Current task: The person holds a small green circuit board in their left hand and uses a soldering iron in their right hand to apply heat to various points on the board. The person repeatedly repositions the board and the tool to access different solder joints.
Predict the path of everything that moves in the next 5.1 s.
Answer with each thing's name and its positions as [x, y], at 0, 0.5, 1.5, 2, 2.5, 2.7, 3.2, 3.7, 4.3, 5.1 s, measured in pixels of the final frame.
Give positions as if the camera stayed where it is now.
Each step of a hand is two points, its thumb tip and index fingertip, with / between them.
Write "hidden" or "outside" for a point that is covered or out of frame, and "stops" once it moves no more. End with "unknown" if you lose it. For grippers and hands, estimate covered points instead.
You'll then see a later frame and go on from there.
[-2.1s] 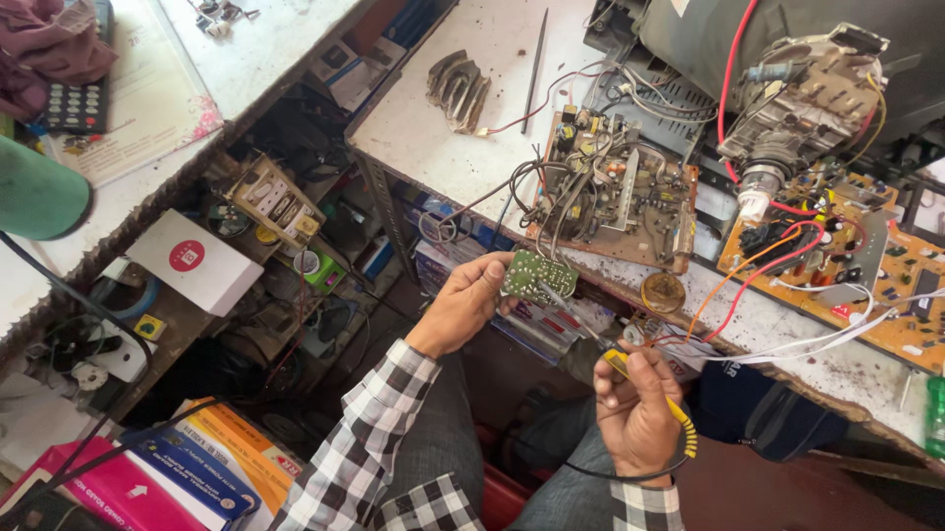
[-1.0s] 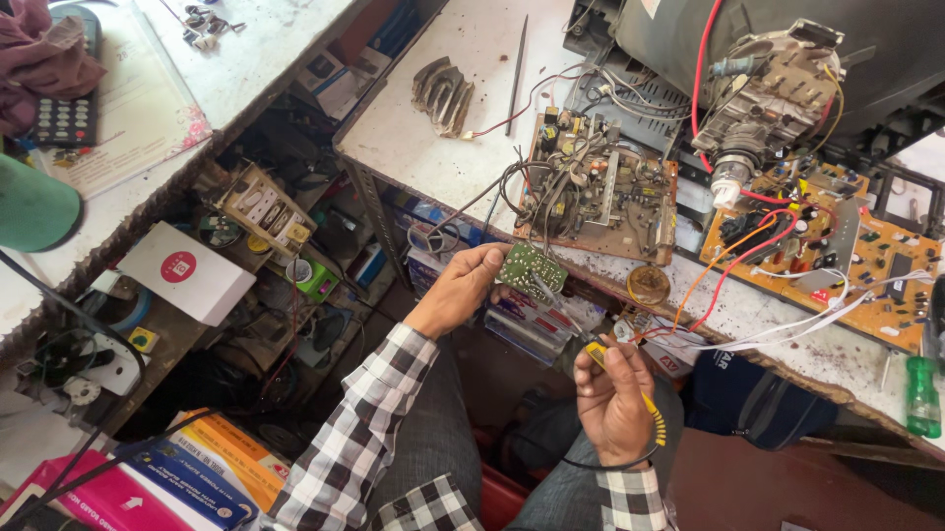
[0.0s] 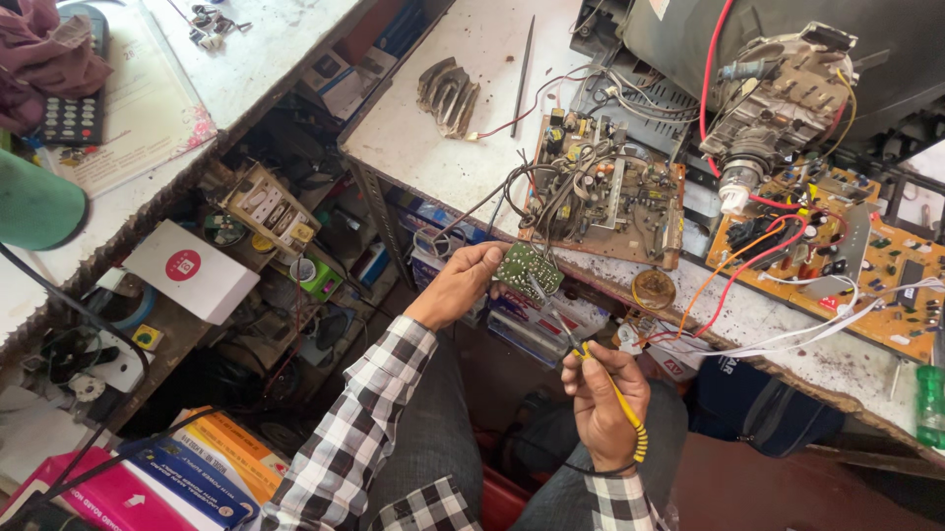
yellow-handled soldering iron: [582, 353] [581, 356] [582, 356] [688, 409] [815, 470] [819, 480] [628, 381] [605, 356] [591, 364] [597, 359]
left hand: [499, 250]/[524, 256] [499, 251]/[523, 255] [503, 255]/[524, 257] [501, 262]/[522, 261] [508, 281]/[529, 265] [504, 275]/[525, 261] [508, 276]/[526, 259] stops
right hand: [595, 366]/[593, 349] [597, 363]/[591, 350] [596, 364]/[595, 351] [716, 423]/[698, 409] [839, 489]/[826, 467] [840, 495]/[835, 476] [646, 391]/[641, 372] [623, 364]/[615, 348] [608, 370]/[602, 355] [613, 369]/[609, 352]

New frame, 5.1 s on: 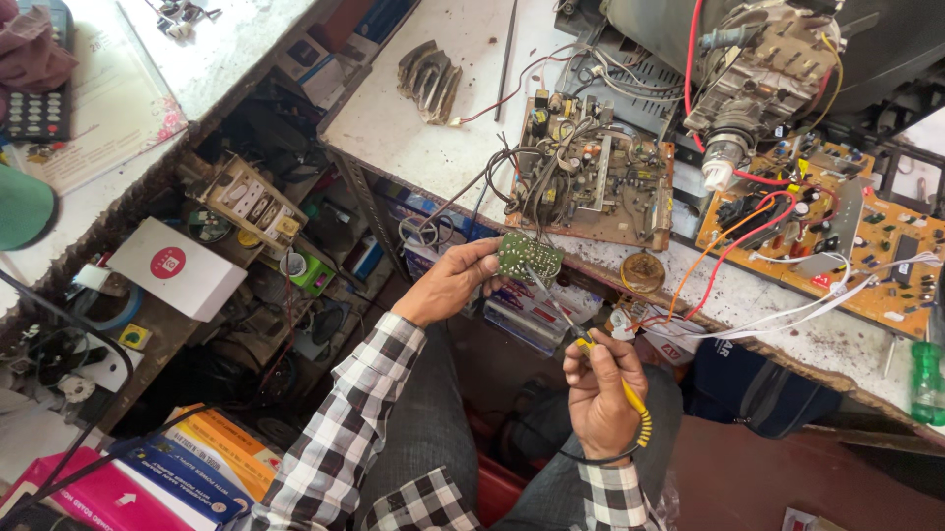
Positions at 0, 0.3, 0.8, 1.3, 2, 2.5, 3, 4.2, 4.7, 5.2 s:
yellow-handled soldering iron: [586, 344] [586, 344] [582, 348] [694, 403] [841, 470] [718, 361] [612, 356] [687, 406] [825, 462] [638, 377]
right hand: [602, 353]/[598, 336] [605, 351]/[598, 335] [601, 351]/[593, 341] [721, 414]/[704, 401] [873, 491]/[850, 471] [719, 359]/[719, 345] [636, 357]/[626, 347] [713, 410]/[695, 396] [852, 481]/[835, 461] [660, 383]/[650, 370]

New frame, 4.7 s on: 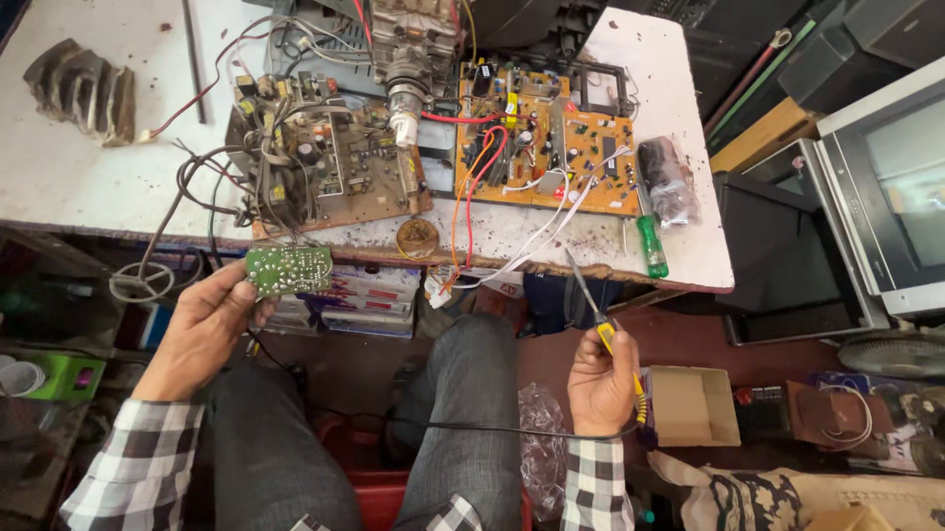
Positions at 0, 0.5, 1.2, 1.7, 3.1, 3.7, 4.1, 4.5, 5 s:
small green circuit board: [288, 270] [301, 271] stops
yellow-handled soldering iron: [607, 333] [447, 335] [401, 324] [385, 337] [365, 364] [362, 368] [346, 379] [414, 360] [620, 326]
left hand: [254, 287]/[273, 263] [262, 288]/[282, 263] [269, 283]/[290, 258] [270, 284]/[289, 263] [275, 297]/[284, 261] [284, 300]/[289, 264] [288, 305]/[293, 269] [283, 297]/[288, 261] [270, 289]/[288, 262]
right hand: [626, 339]/[613, 329] [466, 333]/[455, 325] [416, 319]/[407, 310] [399, 332]/[392, 326] [363, 370]/[365, 350] [357, 372]/[359, 352] [327, 365]/[334, 354] [415, 356]/[413, 346] [633, 325]/[615, 334]

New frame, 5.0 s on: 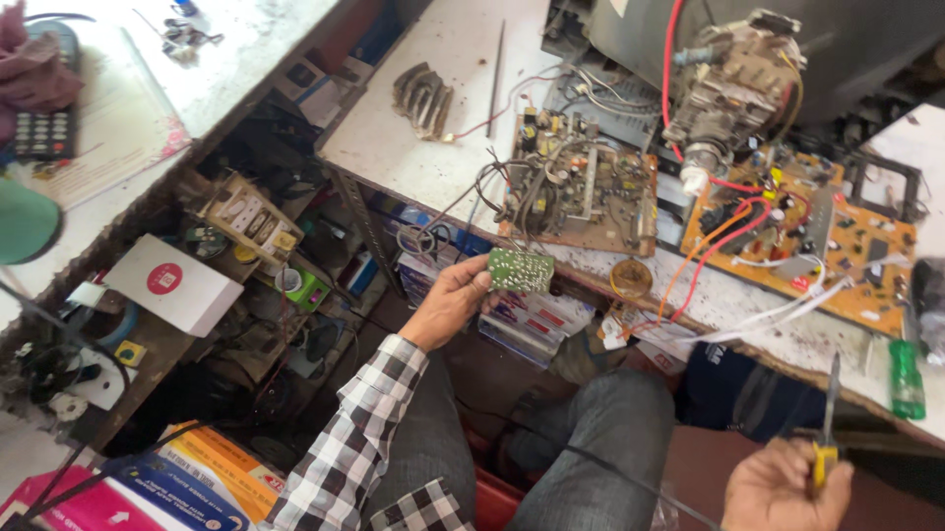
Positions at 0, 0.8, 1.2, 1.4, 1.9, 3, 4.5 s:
yellow-handled soldering iron: [824, 457] [584, 349] [580, 352] [572, 357] [625, 375] [580, 352] [819, 456]
right hand: [845, 464]/[814, 463] [604, 350]/[593, 338] [599, 352]/[588, 340] [584, 360]/[579, 347] [649, 380]/[637, 367] [594, 353]/[588, 339] [842, 467]/[811, 458]

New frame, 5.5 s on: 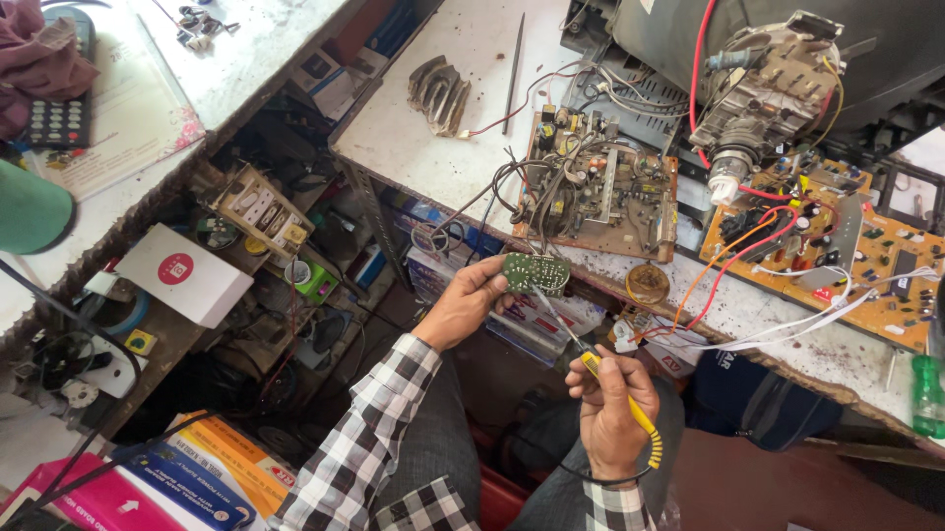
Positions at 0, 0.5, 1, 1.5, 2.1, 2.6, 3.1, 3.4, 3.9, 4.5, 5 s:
yellow-handled soldering iron: [591, 363] [586, 361] [654, 397] [788, 461] [600, 337] [603, 334] [604, 334] [603, 336] [595, 339] [773, 437] [857, 489]
left hand: [507, 278]/[525, 260] [508, 279]/[525, 261] [508, 277]/[525, 259] [506, 275]/[524, 258] [501, 265]/[520, 254] [502, 262]/[523, 254] [504, 261]/[523, 252] [504, 262]/[524, 251] [502, 261]/[522, 250] [500, 264]/[516, 254] [494, 255]/[513, 244]
right hand: [611, 365]/[601, 351] [605, 363]/[597, 351] [676, 404]/[668, 400] [804, 465]/[778, 468] [618, 335]/[609, 327] [620, 333]/[610, 324] [621, 332]/[610, 323] [620, 333]/[611, 324] [611, 338]/[603, 330] [800, 444]/[773, 436] [880, 507]/[874, 498]

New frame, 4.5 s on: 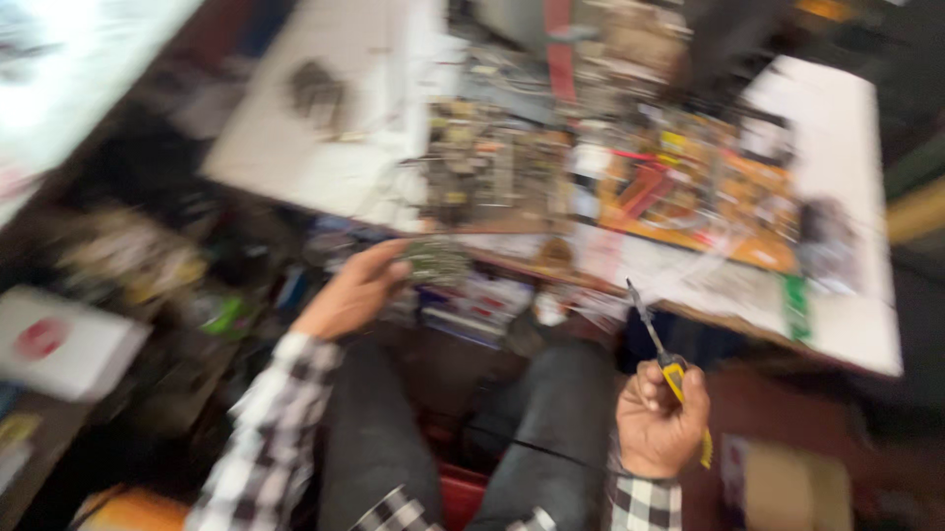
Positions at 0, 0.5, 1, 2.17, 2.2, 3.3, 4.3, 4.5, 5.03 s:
yellow-handled soldering iron: [673, 376] [747, 403] [522, 330] [505, 326] [504, 325] [723, 381] [514, 365] [496, 361] [495, 359]
left hand: [403, 267]/[419, 254] [394, 259]/[413, 245] [400, 263]/[419, 247] [400, 262]/[420, 245] [400, 262]/[420, 246] [403, 269]/[419, 251] [420, 284]/[431, 257] stops
right hand: [696, 377]/[674, 375] [765, 413]/[760, 407] [537, 333]/[530, 319] [518, 327]/[513, 317] [518, 327]/[514, 317] [745, 388]/[716, 390] [512, 363]/[516, 351] [491, 365]/[495, 350] [489, 361]/[493, 346]

